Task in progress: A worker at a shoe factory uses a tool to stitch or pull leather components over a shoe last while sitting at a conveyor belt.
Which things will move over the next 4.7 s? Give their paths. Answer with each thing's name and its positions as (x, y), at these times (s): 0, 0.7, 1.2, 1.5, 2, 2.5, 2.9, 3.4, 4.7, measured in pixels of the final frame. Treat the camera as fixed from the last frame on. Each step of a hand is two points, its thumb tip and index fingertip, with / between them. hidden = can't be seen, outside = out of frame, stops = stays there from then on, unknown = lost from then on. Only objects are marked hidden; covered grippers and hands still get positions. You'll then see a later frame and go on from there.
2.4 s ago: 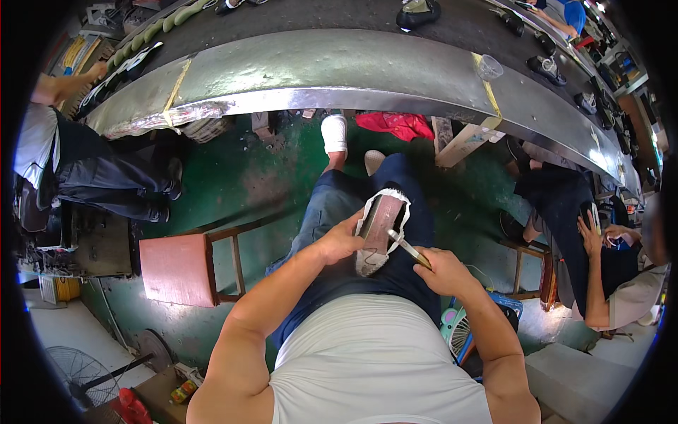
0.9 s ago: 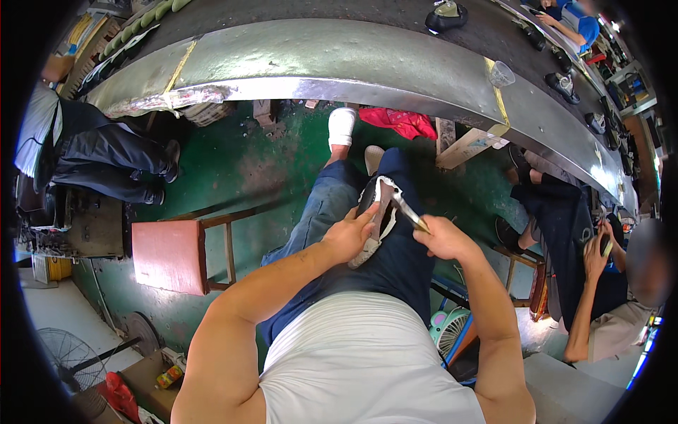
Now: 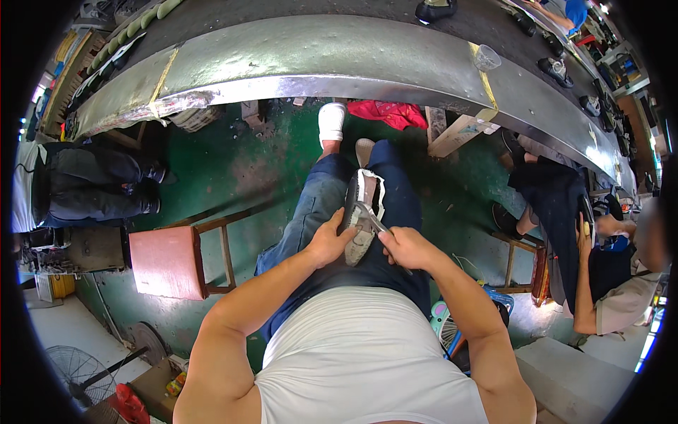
metal lasting pliers: (376, 224) (423, 224) (407, 242) (391, 240) (398, 237) (396, 239) (382, 252) (398, 236) (393, 240)
black loafer on green last: (362, 215) (366, 199) (373, 223) (378, 227) (375, 225) (377, 226) (371, 221) (377, 218) (376, 223)
left hand: (355, 230)/(339, 210) (345, 212)/(337, 175) (370, 233)/(363, 204) (363, 229)/(356, 234) (356, 217)/(360, 209) (360, 224)/(358, 211) (363, 225)/(353, 204) (372, 231)/(357, 197) (373, 245)/(357, 205)
right hand: (381, 232)/(388, 246) (429, 238)/(417, 246) (416, 272)/(419, 269) (405, 267)/(407, 259) (414, 258)/(416, 246) (417, 253)/(416, 243) (390, 257)/(393, 250) (405, 246)/(407, 230) (397, 247)/(408, 246)

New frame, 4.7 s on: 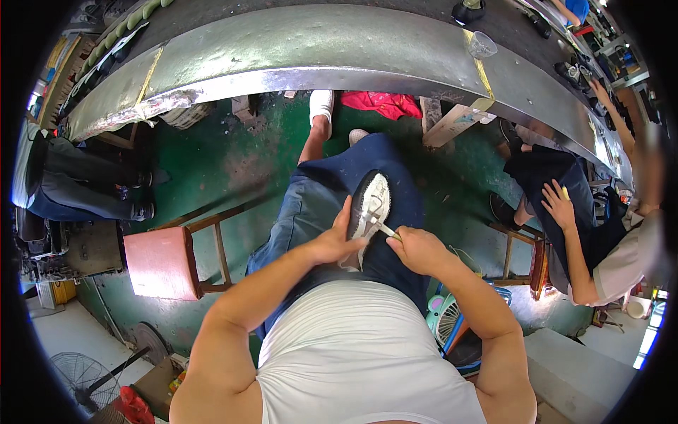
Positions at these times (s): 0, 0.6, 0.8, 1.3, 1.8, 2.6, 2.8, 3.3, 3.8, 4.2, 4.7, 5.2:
metal lasting pliers: (388, 231) (410, 233) (398, 239) (384, 251) stops
black loafer on green last: (367, 217) (354, 181) (351, 104) (349, 89) (352, 101) (370, 80) (376, 64) outside outside stops
black loafer on green last: hidden outside outside outside outside outside outside outside outside outside outside (341, 95)
left hand: (364, 239)/(347, 198) (332, 211)/(337, 171) (296, 99)/(350, 103) (314, 88)/(362, 88) (319, 111)/(357, 108) (329, 96)/(353, 102) (344, 61)/(370, 74) outside outside outside outside (283, 55)/(289, 40)
right hand: (389, 241)/(401, 240) (412, 243)/(409, 252) (400, 260)/(409, 256) (398, 260)/(405, 243) (384, 145)/(375, 110) (416, 71)/(418, 102) (478, 48)/(453, 49) (420, 78)/(433, 63) (418, 87)/(431, 67) (417, 92)/(433, 74) (413, 78)/(426, 63) (414, 121)/(371, 130)

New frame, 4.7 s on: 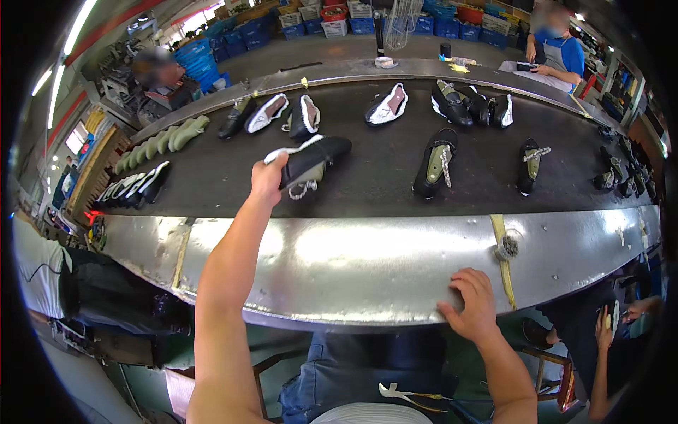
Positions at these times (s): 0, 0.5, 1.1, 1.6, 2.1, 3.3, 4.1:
metal lasting pliers: (411, 396) (411, 396) (417, 401) (427, 391) (404, 371) (418, 385) (426, 383)
black loafer on green last: (309, 162) (372, 352) (385, 407) (377, 420) (373, 416) outside (393, 409)
left hand: (286, 153)/(284, 157) (315, 333)/(318, 296) (381, 388)/(373, 359) (371, 414)/(369, 380) (367, 402)/(367, 379) outside (375, 408)/(381, 397)
right hand: (442, 304)/(456, 286) (437, 366)/(399, 368) outside outside outside outside (395, 421)/(404, 409)

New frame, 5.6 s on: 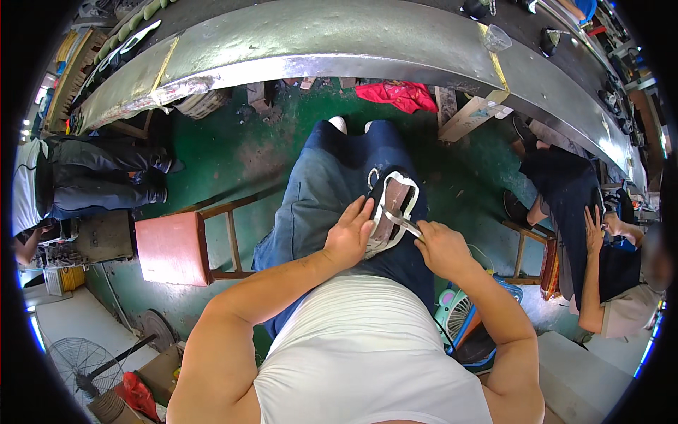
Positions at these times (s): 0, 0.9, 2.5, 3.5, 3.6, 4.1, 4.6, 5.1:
metal lasting pliers: (407, 226) (406, 215) (416, 234) (402, 208) (401, 204) (415, 190) (401, 187) (391, 204)
left hand: (368, 222)/(368, 200) (367, 237)/(354, 208) (380, 221)/(372, 199) (375, 206)/(364, 181) (374, 206)/(362, 180) (382, 208)/(386, 183) (380, 212)/(363, 176) (380, 222)/(362, 183)
right hand: (419, 243)/(423, 231) (408, 237)/(415, 242) (420, 257)/(419, 239) (407, 222)/(413, 216) (405, 223)/(408, 222) (413, 204)/(413, 216) (407, 194)/(412, 213) (399, 219)/(410, 222)

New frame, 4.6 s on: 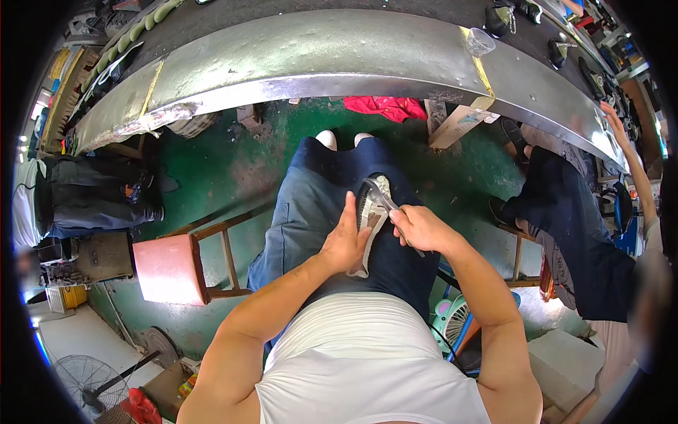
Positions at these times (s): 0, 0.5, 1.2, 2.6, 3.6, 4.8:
metal lasting pliers: (388, 205) (379, 222) (422, 197) (519, 82) (509, 73) (410, 174)
black loafer on green last: (370, 223) (371, 225) (353, 217) outside stops
black loafer on green last: hidden hidden outside outside outside (380, 237)
left hand: (369, 230)/(351, 195) (369, 239)/(350, 201) (353, 187)/(360, 193) outside outside (375, 242)/(372, 220)
right hand: (394, 211)/(401, 229) (387, 236)/(400, 238) (427, 220)/(429, 217) (521, 93)/(532, 87) (511, 85)/(523, 80) (401, 216)/(402, 191)

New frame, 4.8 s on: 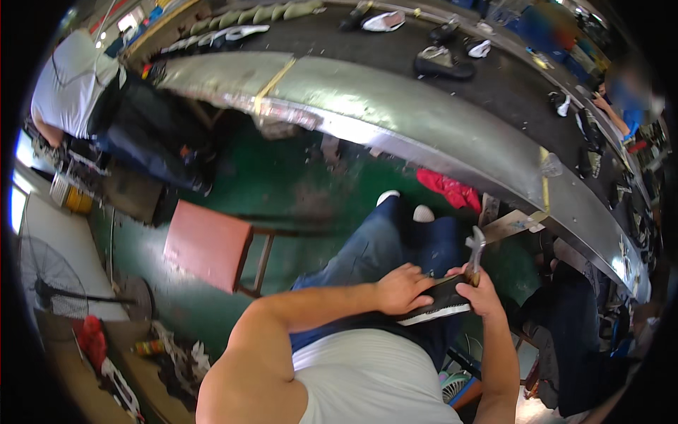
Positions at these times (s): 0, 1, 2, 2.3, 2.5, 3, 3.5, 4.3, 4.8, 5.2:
metal lasting pliers: (475, 258) (471, 240) (427, 295) (416, 271) (419, 274) (457, 278) (455, 267) hidden hidden hidden
black loafer on green last: (438, 299) (413, 282) (400, 282) (393, 274) (396, 271) (409, 293) (416, 290) (435, 287) (423, 283) (433, 288)
left hand: (429, 303)/(432, 284) (434, 269)/(434, 225) (402, 255)/(408, 235) (395, 245)/(399, 228) (403, 245)/(406, 232) (401, 317)/(412, 267) (404, 312)/(413, 273) (421, 285)/(432, 273) (408, 291)/(418, 269) (419, 298)/(428, 272)
right hand: (457, 288)/(462, 269) (465, 257)/(459, 253) (420, 302)/(415, 301) (414, 285)/(417, 281) (420, 292)/(425, 284) (432, 301)/(440, 285) (439, 287)/(440, 281) (445, 307)/(450, 297) (436, 304)/(438, 292) (444, 307)/(447, 298)

